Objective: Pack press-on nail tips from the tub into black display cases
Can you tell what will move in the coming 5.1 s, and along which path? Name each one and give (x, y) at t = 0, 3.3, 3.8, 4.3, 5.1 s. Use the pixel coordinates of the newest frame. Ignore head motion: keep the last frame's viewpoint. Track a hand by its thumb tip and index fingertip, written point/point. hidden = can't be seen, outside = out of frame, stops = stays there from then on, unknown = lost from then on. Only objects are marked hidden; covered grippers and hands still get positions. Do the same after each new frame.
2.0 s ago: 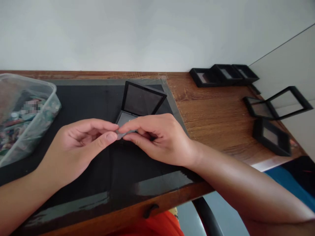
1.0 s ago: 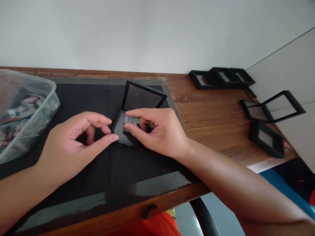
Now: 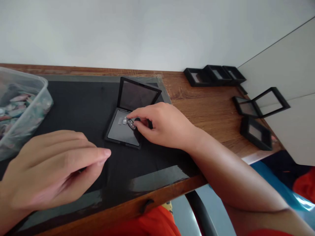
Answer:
silver glitter nail tip: (131, 124) (137, 121) (130, 123) (130, 122) (130, 120)
right hand: (137, 122)/(127, 119) (138, 125)/(137, 121) (126, 128)/(131, 120) (114, 149)/(112, 127) (123, 145)/(111, 144)

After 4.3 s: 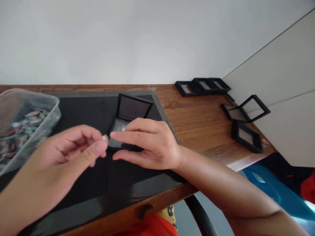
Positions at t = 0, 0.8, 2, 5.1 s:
pink nail tip: hidden (116, 147) (118, 146) (130, 132)
right hand: (113, 154)/(112, 135) (121, 150)/(111, 149) (118, 144)/(117, 142) (131, 118)/(136, 128)

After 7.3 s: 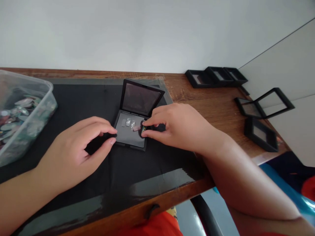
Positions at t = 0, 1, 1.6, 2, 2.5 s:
left hand: (112, 136)/(114, 134) (116, 144)/(117, 140) (116, 141)/(117, 141) stops
right hand: (143, 131)/(143, 127) (138, 128)/(136, 130) (143, 122)/(133, 128) (150, 123)/(138, 122) (146, 124)/(143, 128)

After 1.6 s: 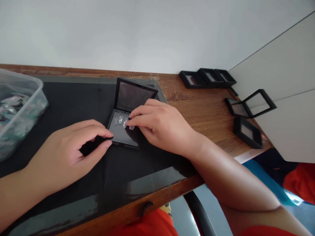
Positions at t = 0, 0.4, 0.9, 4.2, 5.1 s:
gray patterned nail tip: hidden hidden hidden (115, 142) (120, 134)
left hand: (109, 140)/(111, 139) (108, 139)/(111, 138) (109, 138)/(111, 137) (100, 144)/(107, 148) (96, 131)/(94, 125)
right hand: (138, 120)/(127, 126) (144, 122)/(132, 120) (140, 123)/(137, 126) (118, 145)/(118, 134) (125, 134)/(128, 138)

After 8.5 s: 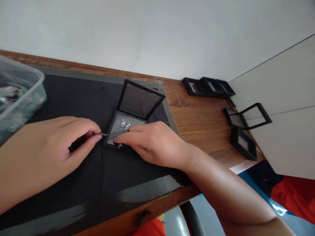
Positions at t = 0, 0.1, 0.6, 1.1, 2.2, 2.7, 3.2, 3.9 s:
dark sparkly nail tip: hidden (104, 135) (106, 137) (111, 147) (110, 158) (126, 134) (126, 133) (119, 135)
right hand: (128, 140)/(116, 141) (128, 140)/(117, 141) (132, 134)/(122, 135) (117, 147)/(117, 137) (103, 175)/(104, 146) (125, 139)/(128, 127) (124, 141)/(126, 130) (116, 142)/(121, 131)

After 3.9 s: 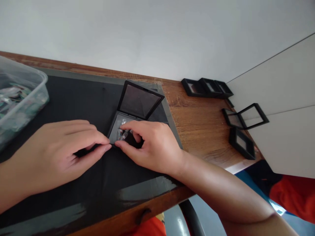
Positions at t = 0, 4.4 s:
dark sparkly nail tip: (120, 134) (128, 136)
right hand: (117, 141)/(121, 131) (130, 145)/(130, 125)

